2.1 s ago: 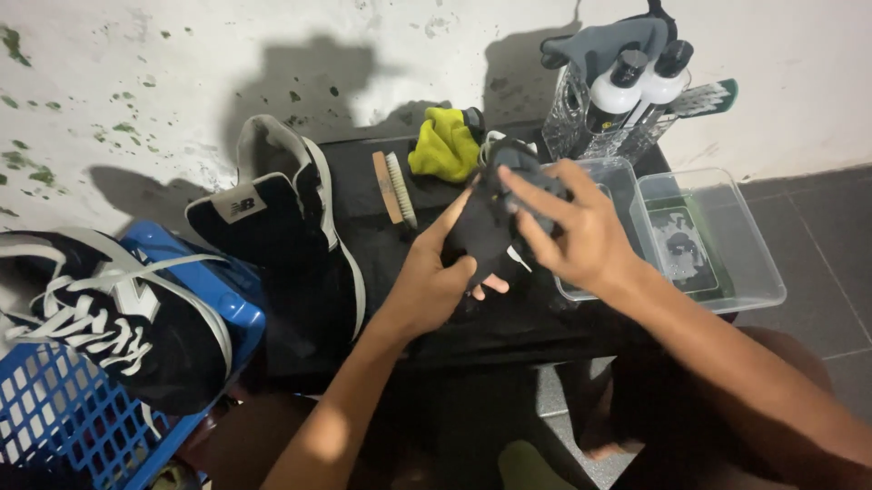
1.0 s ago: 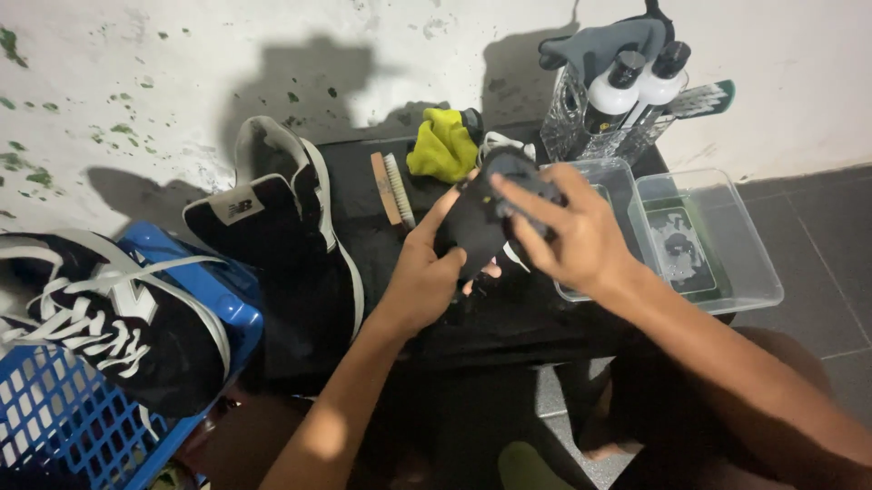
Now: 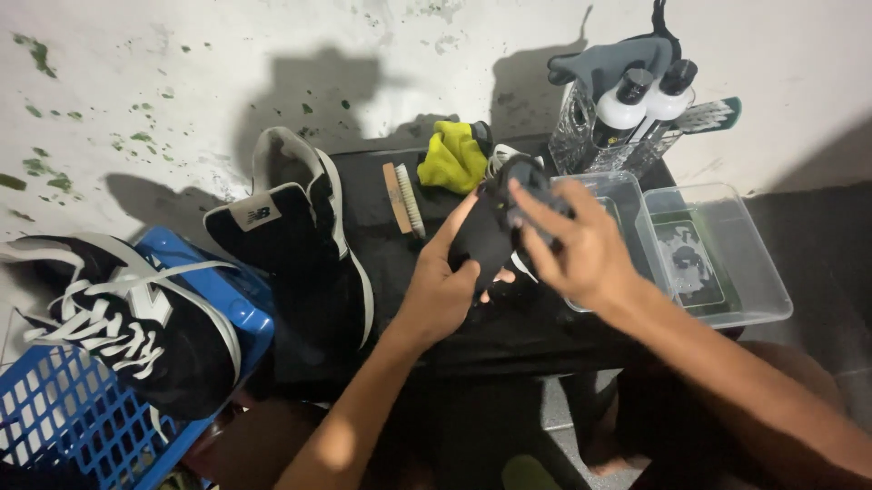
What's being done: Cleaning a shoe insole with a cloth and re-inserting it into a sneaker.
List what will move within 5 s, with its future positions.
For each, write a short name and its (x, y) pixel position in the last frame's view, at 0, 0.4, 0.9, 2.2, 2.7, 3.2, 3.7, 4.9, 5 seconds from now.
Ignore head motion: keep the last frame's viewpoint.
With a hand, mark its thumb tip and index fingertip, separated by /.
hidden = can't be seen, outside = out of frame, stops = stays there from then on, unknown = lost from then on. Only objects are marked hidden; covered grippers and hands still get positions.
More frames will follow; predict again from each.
gray cleaning cloth: (534, 203) (543, 196) (537, 200) (542, 209) (539, 212) (535, 235) (527, 244) (514, 240) (529, 223)
left hand: (471, 263)/(480, 185) (476, 265)/(486, 188) (472, 265)/(481, 191) (476, 260)/(485, 183) (468, 262)/(457, 203) (469, 264)/(479, 206) (472, 260)/(468, 207) (472, 265)/(481, 208) (478, 263)/(474, 205)
right hand: (523, 224)/(512, 190) (537, 217)/(524, 178) (527, 221)/(517, 183) (535, 214)/(529, 166) (528, 219)/(516, 176) (518, 235)/(512, 191) (510, 248)/(500, 204) (508, 257)/(494, 222) (521, 232)/(509, 193)

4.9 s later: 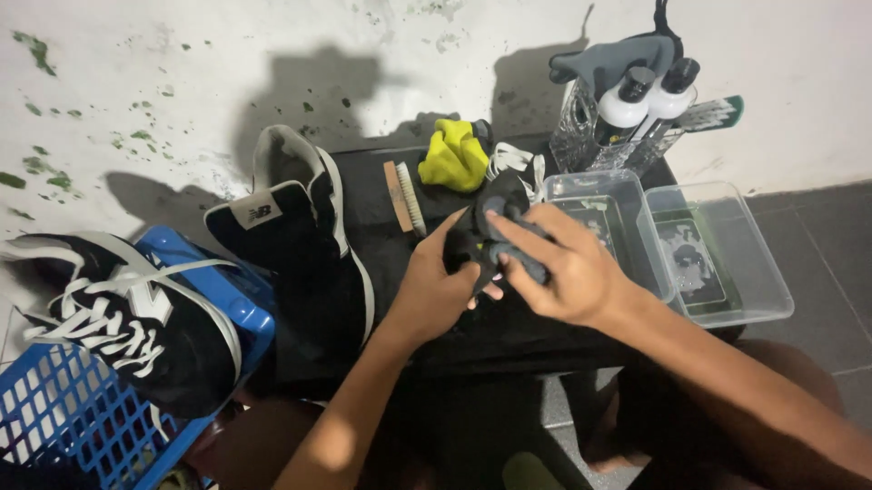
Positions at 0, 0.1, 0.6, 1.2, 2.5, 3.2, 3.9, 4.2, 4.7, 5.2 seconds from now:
black shoe insole: (469, 242) (479, 239) (487, 244) (470, 261) (484, 253) (483, 242) (475, 257) (500, 238) (489, 247) (480, 259)
gray cleaning cloth: (512, 238) (528, 220) (535, 205) (494, 250) (525, 219) (524, 222) (504, 246) (548, 201) (532, 210) (518, 232)
left hand: (470, 263)/(480, 206) (477, 261)/(472, 202) (486, 268)/(489, 208) (487, 269)/(481, 215) (483, 269)/(484, 207) (488, 273)/(478, 206) (465, 217)/(492, 220) (510, 300)/(499, 217) (492, 283)/(496, 212) (490, 289)/(495, 215)
right hand: (506, 255)/(493, 219) (519, 229)/(507, 190) (529, 222)/(517, 182) (498, 262)/(481, 227) (509, 232)/(502, 195) (517, 237)/(503, 195) (494, 263)/(485, 221) (535, 210)/(533, 166) (526, 226)/(514, 186) (512, 245)/(497, 206)

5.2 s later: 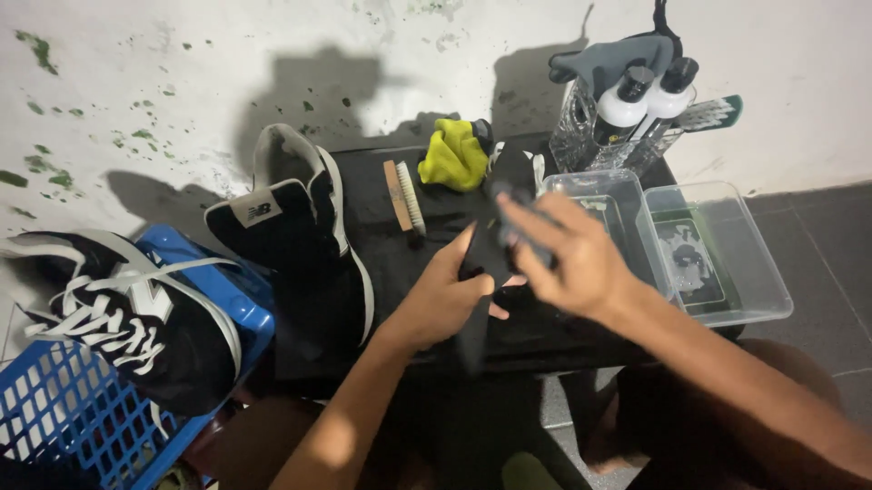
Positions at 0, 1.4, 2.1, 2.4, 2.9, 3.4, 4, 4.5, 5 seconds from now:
black shoe insole: (482, 256) (477, 221) (453, 207) (450, 210) (456, 213) (458, 205) (468, 212) (477, 216) (478, 214)
gray cleaning cloth: (520, 229) (507, 249) (486, 262) (476, 309) (471, 297) (498, 245) (520, 216) (507, 234) (505, 241)
left hand: (492, 285)/(497, 211) (467, 223)/(465, 204) (419, 210)/(452, 211) (410, 200)/(449, 206) (414, 203)/(464, 217) (425, 203)/(439, 204) (446, 203)/(445, 207) (465, 216)/(467, 209) (469, 220)/(475, 214)
right hand: (514, 241)/(499, 203) (497, 263)/(481, 224) (480, 279)/(469, 243) (464, 329)/(450, 292) (470, 306)/(458, 277) (494, 260)/(484, 223) (515, 233)/(508, 194) (504, 250)/(495, 214) (502, 258)/(490, 221)

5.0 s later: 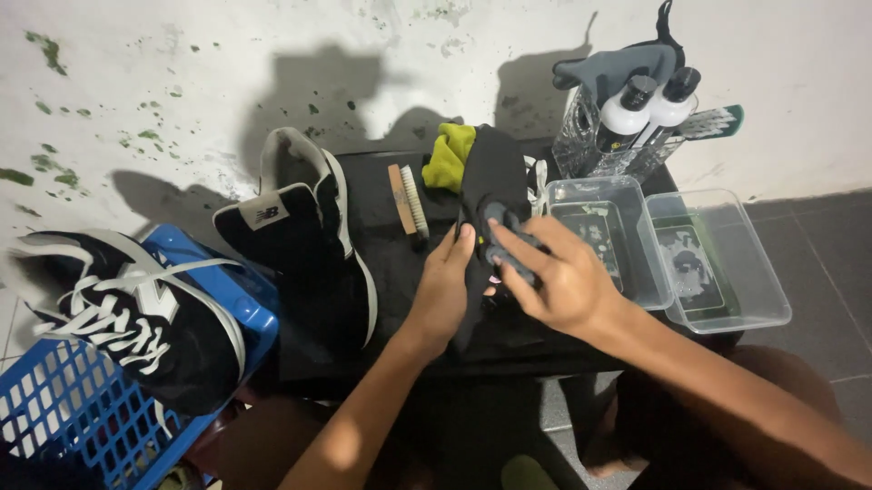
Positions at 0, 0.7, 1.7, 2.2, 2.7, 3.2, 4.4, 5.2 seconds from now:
black shoe insole: (481, 218) (498, 228) (501, 236) (500, 233) (495, 223) (501, 208) (502, 250) (511, 219)
gray cleaning cloth: (508, 245) (540, 204) (532, 215) (518, 233) (564, 197) (501, 260) (540, 206) (514, 252)
left hand: (472, 224)/(478, 218) (495, 231)/(497, 221) (505, 242)/(502, 235) (498, 239)/(499, 234) (499, 257)/(458, 204) (463, 217)/(468, 209) (489, 230)/(512, 235) (477, 232)/(494, 235)
right hand: (504, 262)/(493, 225) (532, 221)/(526, 182) (521, 230)/(515, 195) (505, 249)/(502, 211) (549, 200)/(547, 161) (487, 276)/(484, 236) (526, 222)/(530, 187) (505, 265)/(498, 228)

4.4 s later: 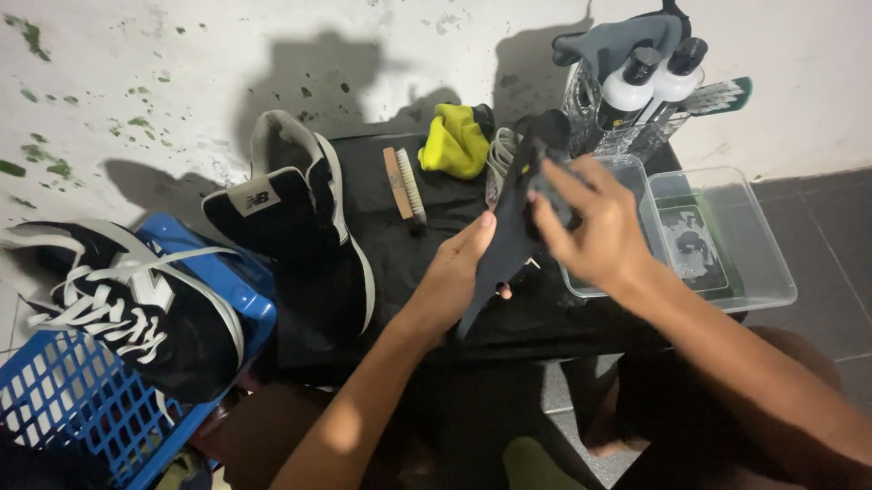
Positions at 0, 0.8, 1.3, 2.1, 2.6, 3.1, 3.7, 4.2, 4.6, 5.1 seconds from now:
black shoe insole: (510, 231) (519, 200) (494, 185) (439, 162) (463, 181) (484, 163) (531, 129) (599, 126) (599, 113) (566, 114)
gray cleaning cloth: (550, 184) (522, 232) (590, 163) (487, 158) (441, 181) stops
unlaced black sneaker: (297, 235) (297, 235) (297, 235) (297, 235) (297, 235) (301, 233) (322, 192) (410, 166) (468, 188) (484, 229)
wooden shoe brush: (402, 182) (402, 182) (402, 182) (402, 182) (402, 182) (402, 182) (402, 182) (403, 174) (404, 167) (401, 203)
left hand: (496, 210)/(519, 216) (483, 213)/(501, 217) (457, 184)/(478, 190) (430, 176)/(414, 147) (488, 246)/(451, 171) (343, 171)/(288, 138) (345, 152)/(335, 138) (428, 158)/(431, 134) (489, 198)/(493, 221) (510, 241)/(522, 244)
right hand: (535, 202)/(540, 166) (512, 247)/(506, 208) (575, 146)/(583, 110) (472, 187)/(488, 143) (490, 220)/(489, 192) (524, 200)/(510, 198) (559, 175)/(546, 165) (618, 144)/(584, 138) (630, 106)/(602, 152) (590, 121)/(569, 147)

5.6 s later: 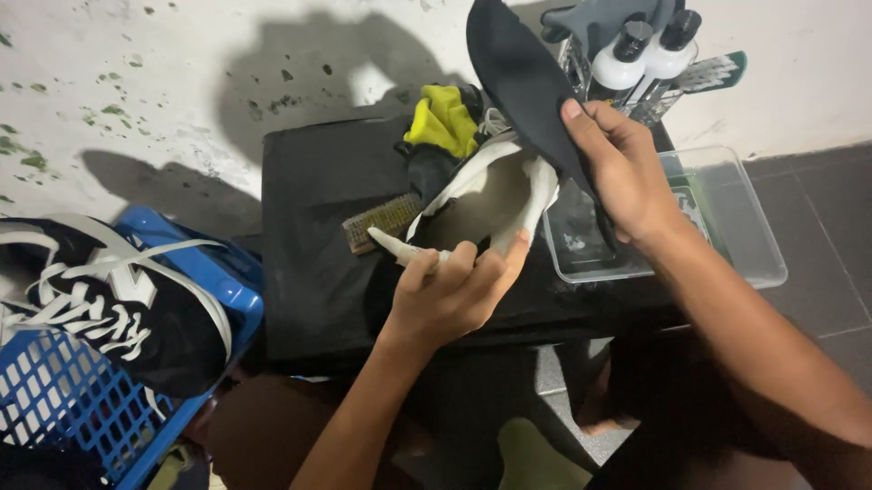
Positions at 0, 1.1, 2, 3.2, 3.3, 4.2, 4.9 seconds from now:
black shoe insole: (534, 102) (562, 149) (590, 118) (563, 118) (563, 110) (550, 151) (535, 164)
unlaced black sneaker: (466, 231) (433, 263) (441, 263) (434, 254) (436, 251) (443, 258) (442, 262)
left hand: (504, 241)/(504, 250) (306, 209)/(368, 201) (412, 245)/(442, 205) (397, 215)/(445, 207) (393, 214)/(444, 205) (411, 213)/(431, 188) (401, 207)/(432, 193)
right hand: (570, 101)/(557, 134) (538, 116)/(548, 72) (478, 218)/(510, 133) (451, 179)/(481, 184) (455, 182)/(477, 187) (448, 229)/(465, 216) (444, 223)/(462, 210)

